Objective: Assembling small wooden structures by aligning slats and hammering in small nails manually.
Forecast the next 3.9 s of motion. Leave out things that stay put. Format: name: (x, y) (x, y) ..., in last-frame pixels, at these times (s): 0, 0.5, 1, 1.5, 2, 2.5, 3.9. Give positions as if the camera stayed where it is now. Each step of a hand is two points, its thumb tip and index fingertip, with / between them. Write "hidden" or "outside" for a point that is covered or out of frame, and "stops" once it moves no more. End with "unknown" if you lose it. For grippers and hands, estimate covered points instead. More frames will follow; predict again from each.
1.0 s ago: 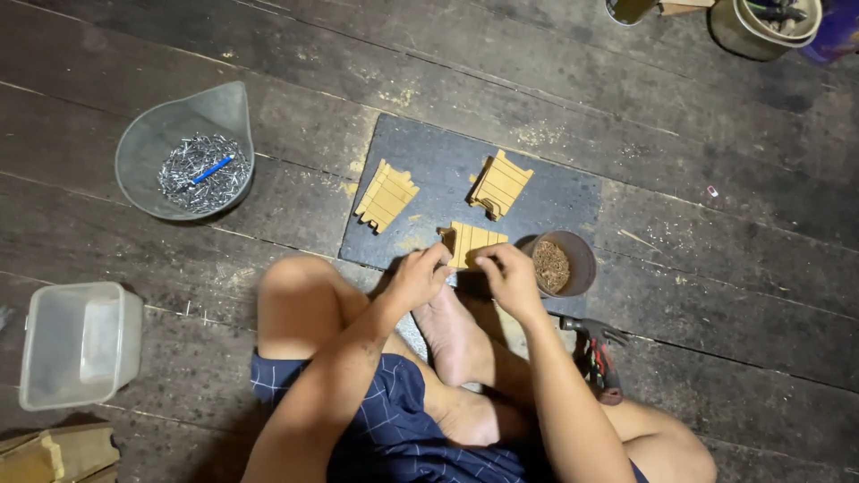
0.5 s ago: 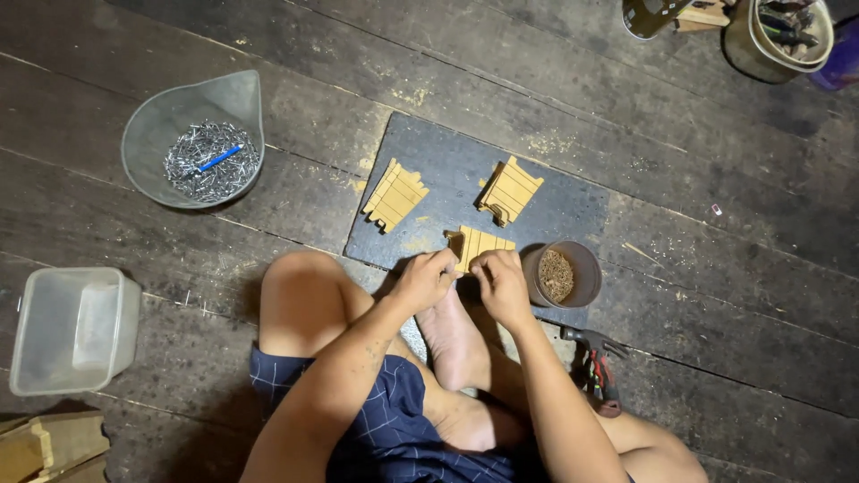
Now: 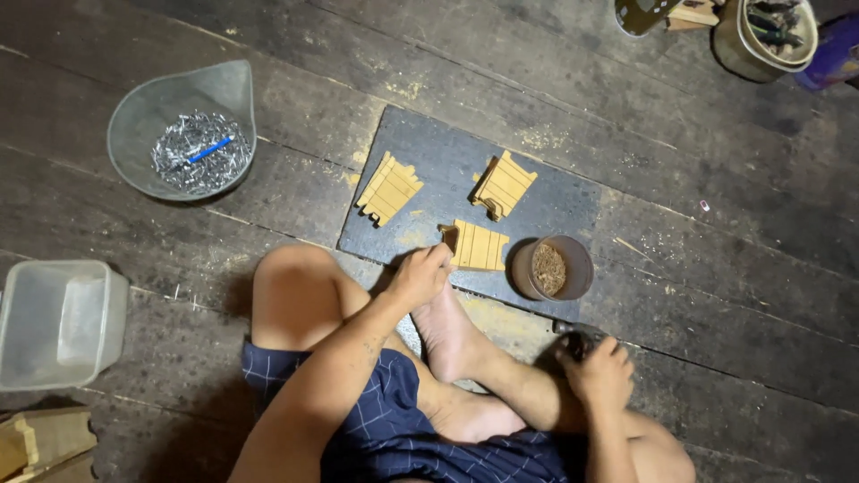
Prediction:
claw hammer with red and black handle: (585, 353) (545, 328) (509, 292) (513, 294) (507, 307) (500, 289) hidden
small slatted wooden structure: (476, 247) (477, 250) (474, 245) (475, 241) (476, 250) (472, 241) (543, 337)
left hand: (443, 268)/(443, 268) (444, 268)/(443, 272) (450, 272)/(441, 269) (446, 270)/(442, 264) (439, 273)/(444, 266) (441, 270)/(445, 260) (535, 372)/(598, 312)
right hand: (555, 346)/(594, 346) (525, 345)/(537, 336) (489, 315)/(504, 289) (486, 313)/(501, 292) (488, 318)/(509, 295) (490, 312)/(503, 290) (519, 349)/(550, 289)

